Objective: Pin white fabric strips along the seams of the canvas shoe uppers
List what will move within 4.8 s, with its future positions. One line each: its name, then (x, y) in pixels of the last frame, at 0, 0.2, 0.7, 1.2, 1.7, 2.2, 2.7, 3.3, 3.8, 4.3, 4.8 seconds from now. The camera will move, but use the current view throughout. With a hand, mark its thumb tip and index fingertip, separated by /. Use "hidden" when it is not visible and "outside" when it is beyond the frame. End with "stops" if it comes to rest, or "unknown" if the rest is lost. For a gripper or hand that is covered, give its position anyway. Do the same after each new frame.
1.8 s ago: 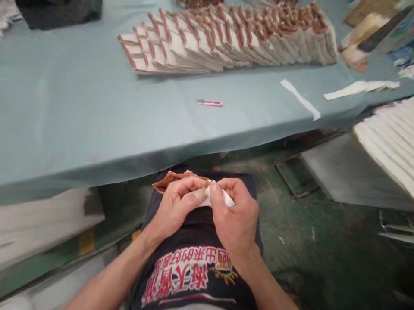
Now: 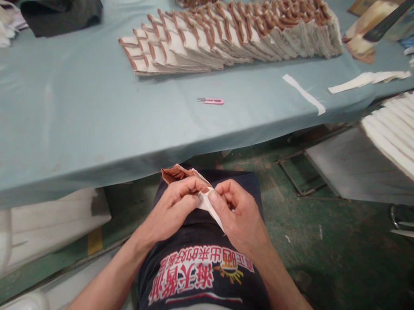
cream and brown shoe upper with attached white strip: (196, 188) (196, 191) (192, 200) (194, 214) (196, 212) (199, 211) (203, 209) (199, 214) (201, 211) (203, 214) (199, 217)
left hand: (201, 200)/(209, 204) (210, 200)/(203, 208) (194, 201)/(188, 211) (191, 200)/(182, 212) (198, 198)/(187, 211) (205, 193)/(192, 204) (214, 202)/(212, 210) (197, 205)/(194, 216) (191, 213)/(208, 211) (192, 213)/(204, 207) (197, 213)/(182, 220)
right hand: (210, 193)/(215, 203) (205, 199)/(211, 208) (202, 203)/(199, 211) (194, 197)/(186, 202) (200, 191)/(199, 202) (208, 184)/(210, 195) (206, 206)/(202, 179) (208, 207)/(222, 210) (212, 213)/(219, 215) (216, 208)/(216, 214) (215, 210)/(213, 221)

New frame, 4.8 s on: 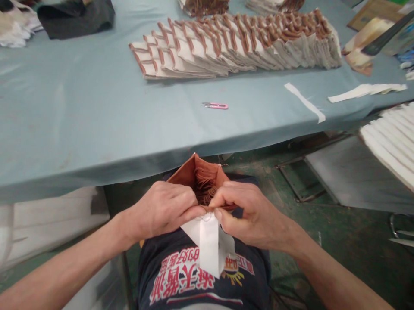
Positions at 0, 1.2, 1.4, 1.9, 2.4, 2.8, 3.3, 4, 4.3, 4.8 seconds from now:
cream and brown shoe upper with attached white strip: (204, 215) (215, 211) (213, 211) (256, 223) (236, 220) (231, 219) (229, 212) (222, 216) (219, 217) (215, 220)
left hand: (204, 211)/(187, 218) (213, 218)/(185, 222) (201, 209)/(168, 216) (219, 199)/(196, 175) (248, 195)/(245, 197) (248, 190)/(244, 196) (243, 180)/(230, 196) (247, 187)/(216, 203) (247, 193)/(215, 209) (239, 208)/(230, 218)
right hand: (220, 209)/(218, 220) (233, 181)/(226, 192) (233, 190)/(226, 190) (303, 197)/(293, 214) (272, 195)/(275, 205) (257, 187)/(261, 195) (248, 191)/(252, 189) (244, 191)/(248, 196) (239, 198)/(247, 200) (239, 205)/(240, 207)

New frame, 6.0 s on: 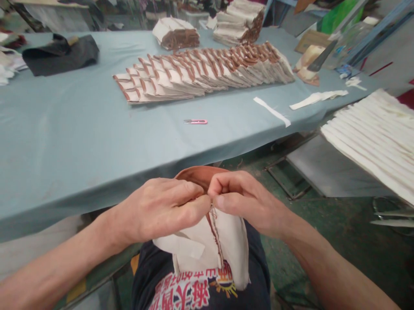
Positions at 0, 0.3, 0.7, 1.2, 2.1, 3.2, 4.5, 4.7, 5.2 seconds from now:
cream and brown shoe upper with attached white strip: (204, 229) (206, 231) (200, 224) (199, 228) (216, 228) (217, 222) stops
left hand: (194, 201)/(200, 207) (194, 200)/(204, 210) (204, 201)/(203, 211) (217, 209)/(200, 213) (211, 219)/(177, 230) (217, 192)/(211, 205) (222, 189)/(199, 207) (222, 189)/(200, 208) (212, 204)/(209, 214)
right hand: (215, 206)/(222, 210) (217, 208)/(222, 208) (226, 209)/(226, 215) (223, 207)/(225, 216) (248, 188)/(236, 196) (221, 195)/(230, 200) (224, 197)/(229, 201) (223, 197)/(229, 202) (220, 201)/(223, 204)

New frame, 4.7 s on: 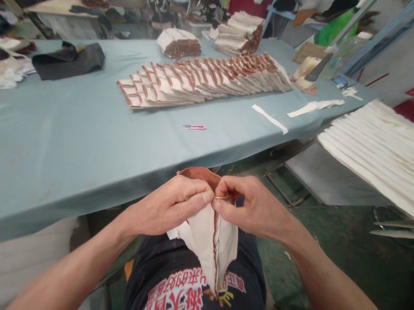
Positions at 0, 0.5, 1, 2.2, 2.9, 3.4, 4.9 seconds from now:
cream and brown shoe upper with attached white strip: (207, 229) (210, 229) (206, 233) (221, 233) (213, 228) (212, 233) (208, 230)
left hand: (215, 195)/(193, 214) (206, 210)/(202, 219) (193, 201)/(195, 212) (207, 203)/(210, 203) (211, 202)/(197, 207) (215, 204)/(195, 215) (198, 204)/(193, 208)
right hand: (216, 203)/(223, 209) (214, 207)/(217, 211) (213, 204)/(221, 210) (220, 205)/(226, 210) (225, 203)/(223, 212) (213, 205)/(222, 211) (205, 192)/(214, 200)

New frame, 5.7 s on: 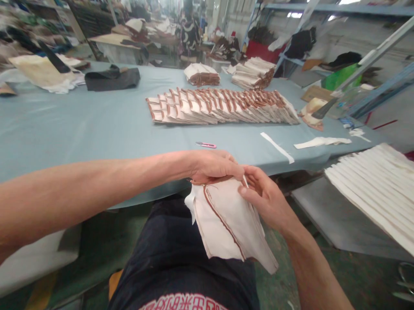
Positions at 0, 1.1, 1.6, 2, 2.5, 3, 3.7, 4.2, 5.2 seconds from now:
cream and brown shoe upper with attached white strip: (226, 217) (216, 211) (216, 223) (212, 238) (206, 240) (211, 239) (222, 234) (235, 237) (227, 237)
left hand: (244, 184)/(236, 183) (213, 192)/(209, 188) (207, 205)/(202, 204) (202, 213)/(204, 220) (210, 218)/(190, 229) (197, 220)/(182, 223) (197, 204)/(168, 213) (219, 206)/(214, 210) (227, 206)/(212, 219)
right hand: (238, 187)/(236, 170) (248, 186)/(245, 176) (216, 212)/(216, 186) (215, 214)/(222, 218) (209, 220)/(217, 226) (223, 213)/(226, 217) (263, 216)/(256, 218) (226, 213)/(239, 221) (232, 213)/(233, 215)

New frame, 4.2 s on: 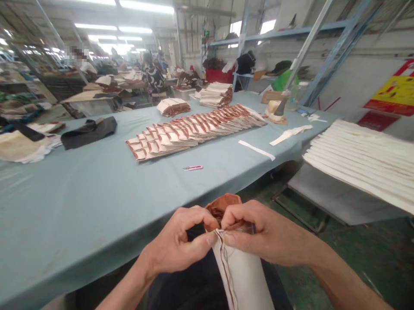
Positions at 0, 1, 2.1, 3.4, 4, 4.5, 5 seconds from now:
cream and brown shoe upper with attached white strip: (237, 263) (231, 266) (223, 270) (215, 278) (210, 278) (209, 276) (210, 283)
left hand: (215, 234)/(213, 240) (223, 231)/(212, 250) (214, 240)/(209, 250) (211, 237)/(208, 252) (201, 237)/(208, 253) (209, 250)/(205, 263) (205, 253)/(195, 258)
right hand: (222, 240)/(236, 243) (230, 236)/(231, 238) (224, 236)/(227, 242) (219, 233)/(219, 241) (218, 235)/(217, 240) (217, 238)/(216, 246) (219, 239)/(219, 247)

